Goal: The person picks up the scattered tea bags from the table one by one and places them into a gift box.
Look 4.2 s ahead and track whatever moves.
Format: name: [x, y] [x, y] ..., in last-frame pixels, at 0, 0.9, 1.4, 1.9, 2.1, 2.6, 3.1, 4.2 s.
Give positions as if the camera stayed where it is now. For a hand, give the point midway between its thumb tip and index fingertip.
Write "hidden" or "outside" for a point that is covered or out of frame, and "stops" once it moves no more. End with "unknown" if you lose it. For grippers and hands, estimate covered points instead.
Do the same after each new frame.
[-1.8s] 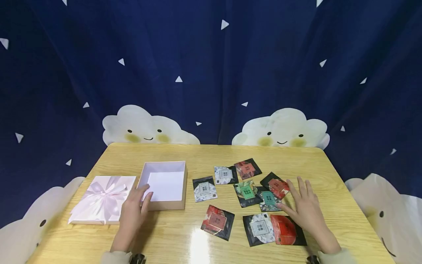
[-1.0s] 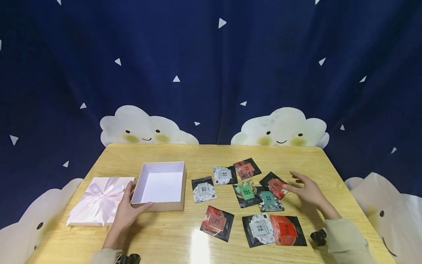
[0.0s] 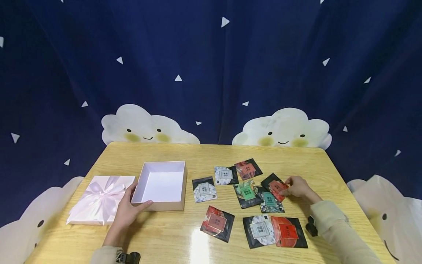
red and black tea bag: [276, 187] [276, 187] [278, 187] [275, 179] [271, 177] [259, 172] [245, 169] [214, 162]
right hand: [285, 189] [286, 190] [291, 183] [287, 177] [283, 175] [273, 169] [259, 166] [227, 160]

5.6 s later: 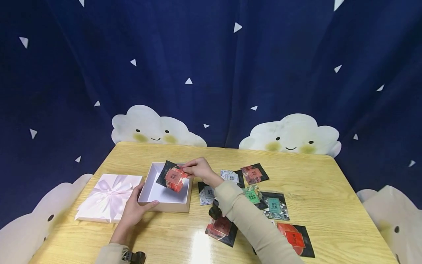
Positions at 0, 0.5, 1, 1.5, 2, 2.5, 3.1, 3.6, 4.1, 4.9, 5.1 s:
red and black tea bag: [172, 177] [169, 183] [171, 187] stops
right hand: [185, 168] [180, 175] [187, 172] [195, 170] [205, 169] [219, 172] [239, 175] [258, 183] [272, 190] [279, 200] [279, 202]

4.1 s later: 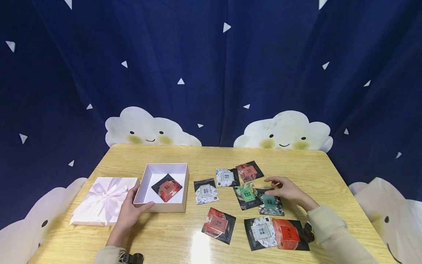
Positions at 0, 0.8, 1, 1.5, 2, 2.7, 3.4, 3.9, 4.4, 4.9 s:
teal and black tea bag: [269, 202] [269, 201] [270, 202] [275, 196] [276, 195] [277, 188] [266, 181] [258, 178] [249, 176] [237, 172]
right hand: [267, 186] [274, 196] [274, 198] [278, 191] [284, 186] [286, 179] [276, 172] [267, 170] [259, 168] [245, 163]

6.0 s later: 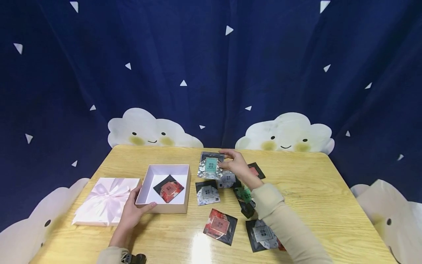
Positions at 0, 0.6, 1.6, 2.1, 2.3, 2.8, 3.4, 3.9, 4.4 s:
teal and black tea bag: [211, 165] [192, 168] [171, 177] [165, 191] stops
right hand: [220, 157] [201, 161] [180, 168] [179, 173] [179, 174] [181, 175] [189, 175] [200, 173] [211, 175]

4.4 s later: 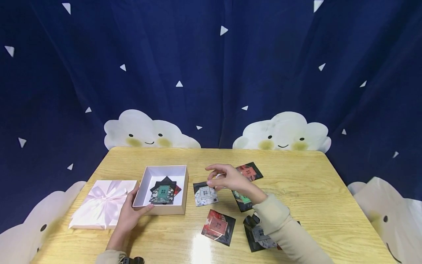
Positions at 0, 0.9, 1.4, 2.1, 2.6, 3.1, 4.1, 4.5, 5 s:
bright orange-red tea bag: [290, 235] [290, 235] [290, 235] [290, 235] [290, 235] [291, 235] [294, 230] [294, 221] [288, 215]
right hand: [208, 175] [237, 181] [253, 192] [275, 205] [284, 218] [288, 229] [294, 219] [297, 208] [293, 202]

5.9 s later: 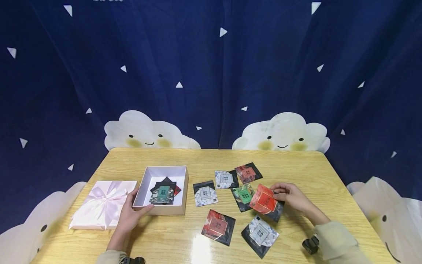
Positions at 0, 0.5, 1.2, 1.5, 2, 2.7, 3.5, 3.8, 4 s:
bright orange-red tea bag: [266, 202] [259, 200] [245, 193] [240, 191] [231, 184] [215, 177] [195, 175] [185, 177] [179, 179]
right hand: [273, 192] [264, 190] [251, 184] [246, 181] [237, 174] [221, 167] [202, 165] [193, 168] [187, 169]

